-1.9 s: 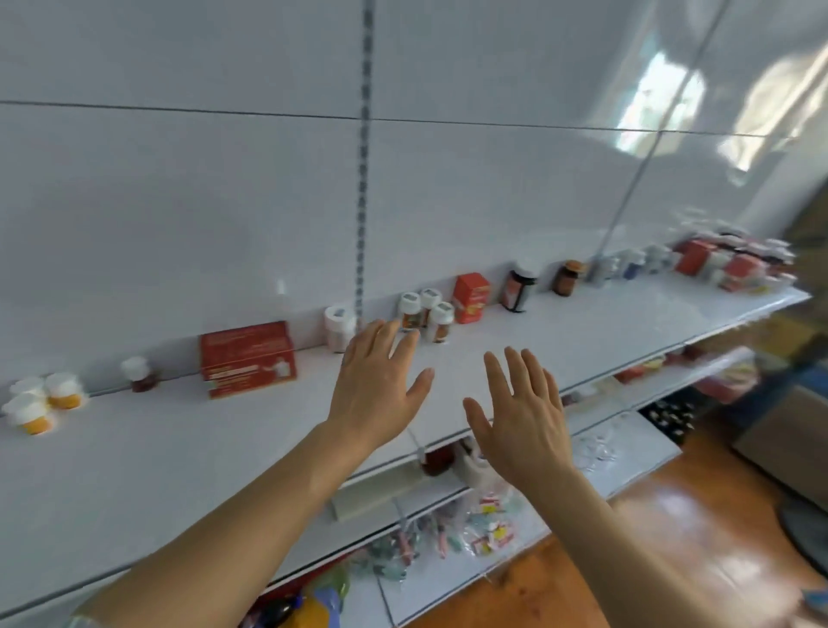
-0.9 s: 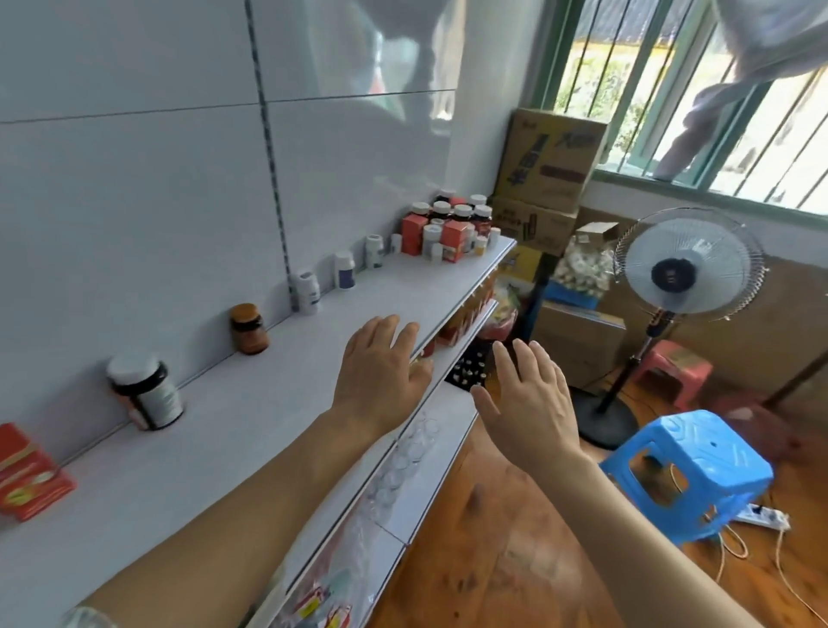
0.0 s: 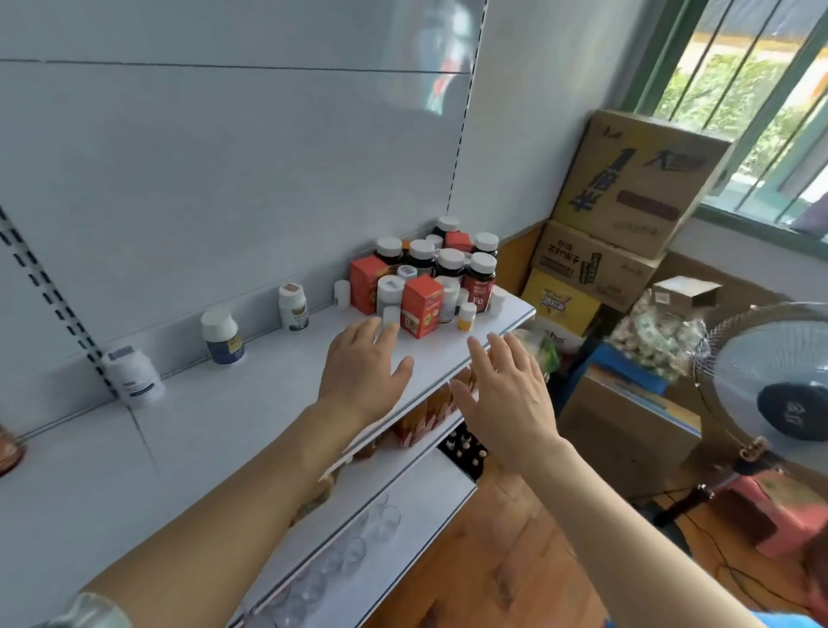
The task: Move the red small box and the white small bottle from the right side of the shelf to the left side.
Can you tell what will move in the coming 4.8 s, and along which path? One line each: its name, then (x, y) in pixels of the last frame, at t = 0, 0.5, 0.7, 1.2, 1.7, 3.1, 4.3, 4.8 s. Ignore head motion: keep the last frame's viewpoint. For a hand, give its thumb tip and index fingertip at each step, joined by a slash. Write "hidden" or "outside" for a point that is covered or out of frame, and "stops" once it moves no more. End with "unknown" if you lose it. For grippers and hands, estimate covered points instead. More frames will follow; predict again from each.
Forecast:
small red box with yellow cartoon: (422, 306) (422, 306) (422, 306) (425, 304) (406, 292) (298, 357) outside outside
small white bottle with yellow label: (391, 317) hidden hidden hidden (378, 308) (258, 384) outside outside
left hand: (407, 352)/(391, 319) (415, 311)/(400, 291) (422, 314)/(399, 292) (397, 316)/(394, 314) (380, 300)/(375, 287) (272, 363)/(249, 348) outside outside
right hand: (453, 376)/(473, 332) (458, 311)/(463, 283) (449, 301)/(440, 271) (435, 303)/(429, 286) (406, 285)/(394, 264) (290, 339)/(268, 316) outside outside

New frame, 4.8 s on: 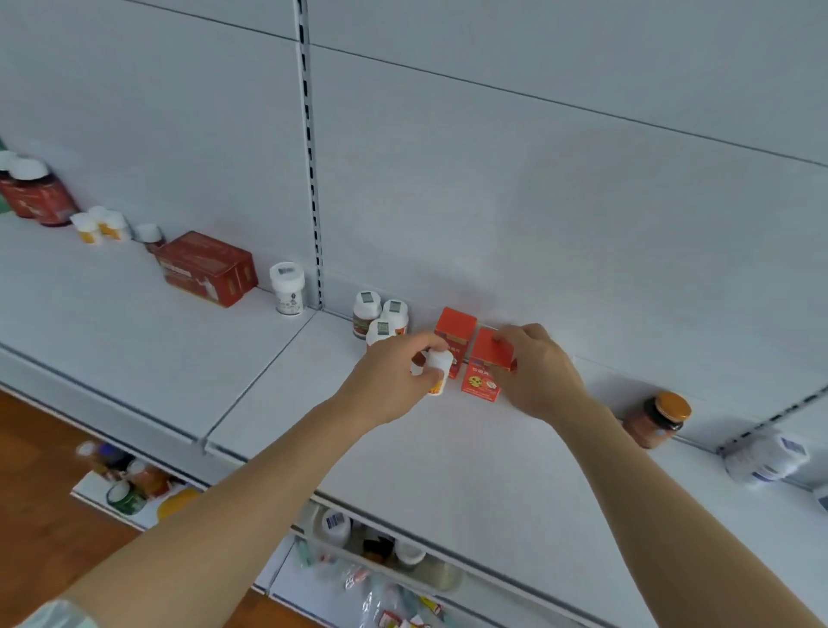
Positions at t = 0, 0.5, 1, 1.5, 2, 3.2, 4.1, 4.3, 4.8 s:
small white bottle with yellow label: (437, 370) (443, 353) (442, 344) (433, 340) (313, 332) (64, 234) (97, 233) (98, 233) hidden
left hand: (437, 369)/(447, 350) (441, 352)/(453, 333) (442, 345)/(451, 325) (432, 341)/(440, 321) (317, 332)/(320, 312) (62, 238)/(70, 219) (89, 236)/(98, 228) (89, 234)/(99, 227) (89, 227)/(100, 208)
right hand: (495, 365)/(497, 334) (497, 371)/(501, 348) (490, 371)/(497, 347) (486, 351)/(496, 338) (385, 340)/(391, 319) (105, 244)/(125, 220) (94, 245)/(118, 223) (100, 247)/(125, 222) (100, 248)/(130, 226)

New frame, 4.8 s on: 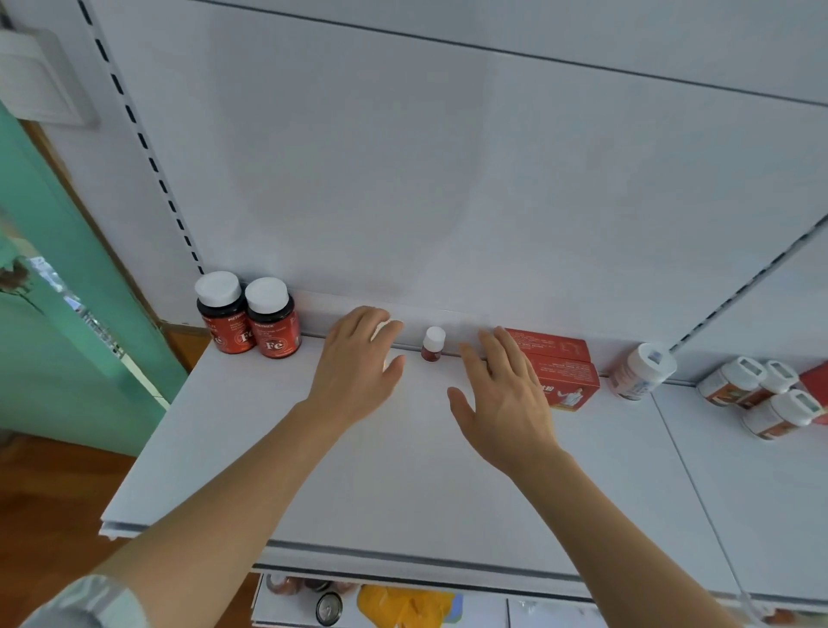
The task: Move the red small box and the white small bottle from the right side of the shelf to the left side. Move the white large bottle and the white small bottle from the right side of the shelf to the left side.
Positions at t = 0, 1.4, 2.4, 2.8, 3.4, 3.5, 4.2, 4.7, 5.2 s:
left hand: (394, 357)/(393, 328) outside outside outside outside outside outside outside outside
right hand: (457, 389)/(471, 349) outside outside outside outside outside outside outside outside

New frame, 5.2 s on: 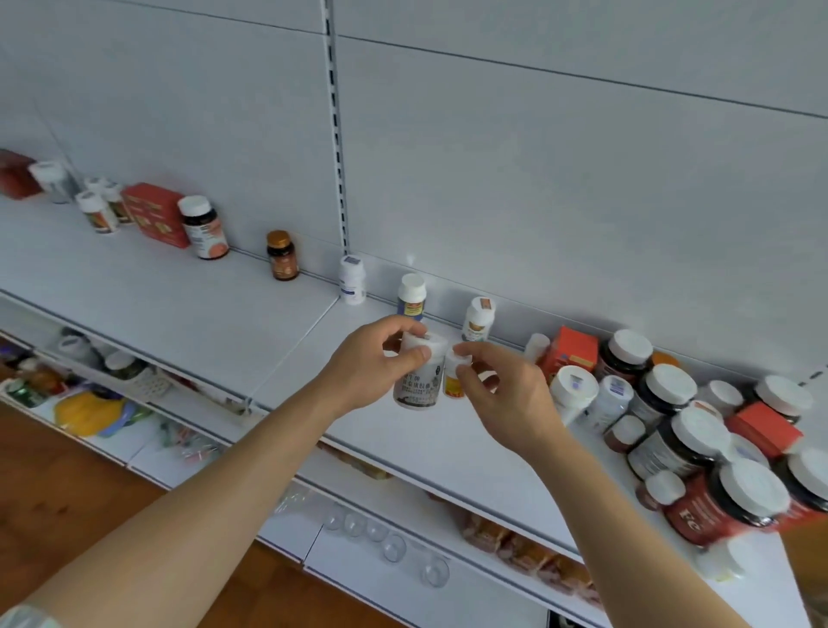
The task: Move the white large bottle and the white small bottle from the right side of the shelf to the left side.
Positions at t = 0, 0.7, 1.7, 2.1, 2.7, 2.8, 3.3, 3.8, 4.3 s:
large white bottle: (419, 372) (215, 329) (31, 238) outside (44, 178) (55, 181) (78, 190) (65, 183) (65, 183)
small white bottle with yellow label: (457, 374) (253, 326) (58, 231) outside (28, 199) (27, 199) (17, 185) (17, 179) outside
left hand: (424, 348)/(427, 332) (208, 304)/(212, 288) (21, 223)/(17, 208) outside (28, 171)/(36, 158) (38, 176)/(46, 163) (52, 183)/(65, 178) (41, 168)/(54, 162) outside
right hand: (464, 366)/(456, 352) (259, 318)/(255, 304) (54, 226)/(52, 214) outside (26, 199)/(32, 191) (27, 200)/(30, 191) (13, 182)/(31, 181) (20, 182)/(24, 172) outside

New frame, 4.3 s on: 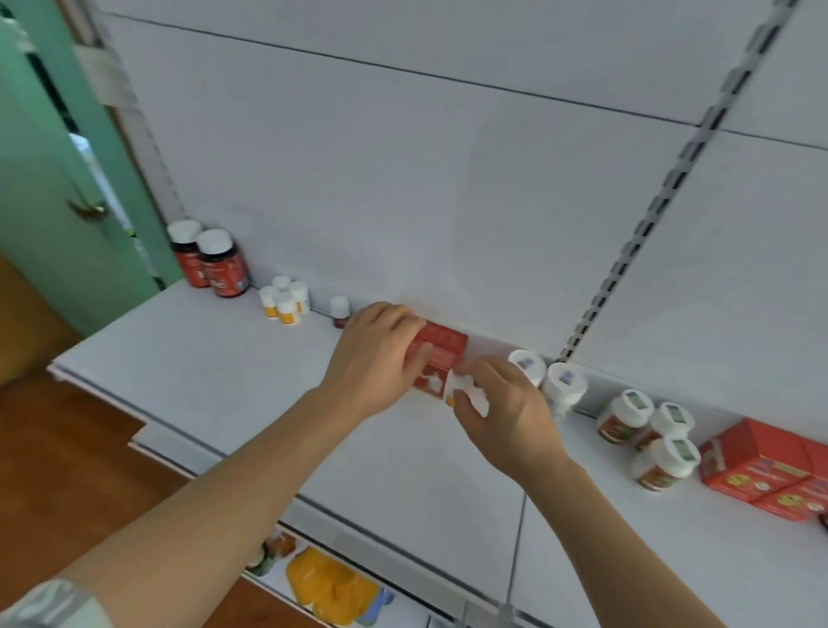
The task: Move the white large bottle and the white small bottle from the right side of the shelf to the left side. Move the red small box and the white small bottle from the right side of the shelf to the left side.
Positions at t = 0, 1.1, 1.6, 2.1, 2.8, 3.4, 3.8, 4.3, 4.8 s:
small white bottle with yellow label: (458, 388) (246, 316) (255, 314) stops
left hand: (424, 342)/(416, 328) (209, 303)/(212, 286) (217, 308)/(225, 294) (218, 304)/(229, 288) (416, 484)/(446, 422) outside unknown
right hand: (463, 393)/(463, 374) (252, 322)/(248, 313) (263, 320)/(261, 310) (266, 326)/(277, 304) (432, 537)/(506, 517) outside unknown

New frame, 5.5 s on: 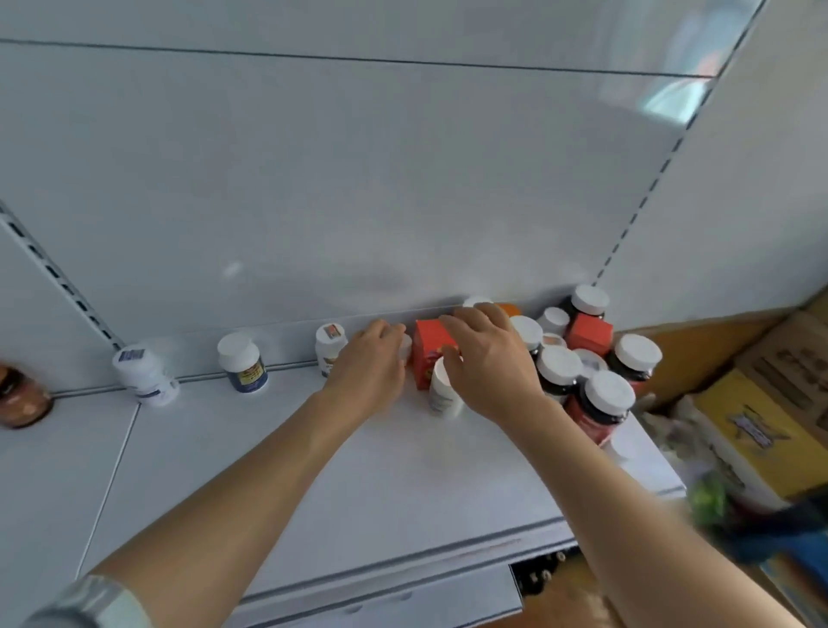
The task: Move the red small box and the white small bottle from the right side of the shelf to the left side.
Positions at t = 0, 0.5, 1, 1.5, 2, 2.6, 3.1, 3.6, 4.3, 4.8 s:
small red box with yellow cartoon: (431, 351) (429, 352) (426, 321) (385, 331) (356, 394) (122, 503) outside outside outside outside
small white bottle with yellow label: (405, 346) (401, 338) (396, 330) (354, 336) (314, 391) (81, 511) outside outside outside outside
left hand: (397, 357)/(401, 328) (400, 358)/(399, 347) (388, 315)/(396, 295) (344, 320)/(343, 304) (316, 391)/(312, 364) (38, 522)/(41, 478) outside outside outside outside
right hand: (456, 349)/(450, 329) (442, 342)/(424, 330) (433, 312)/(414, 285) (380, 312)/(369, 287) (346, 370)/(338, 343) (79, 510)/(72, 460) outside outside outside outside

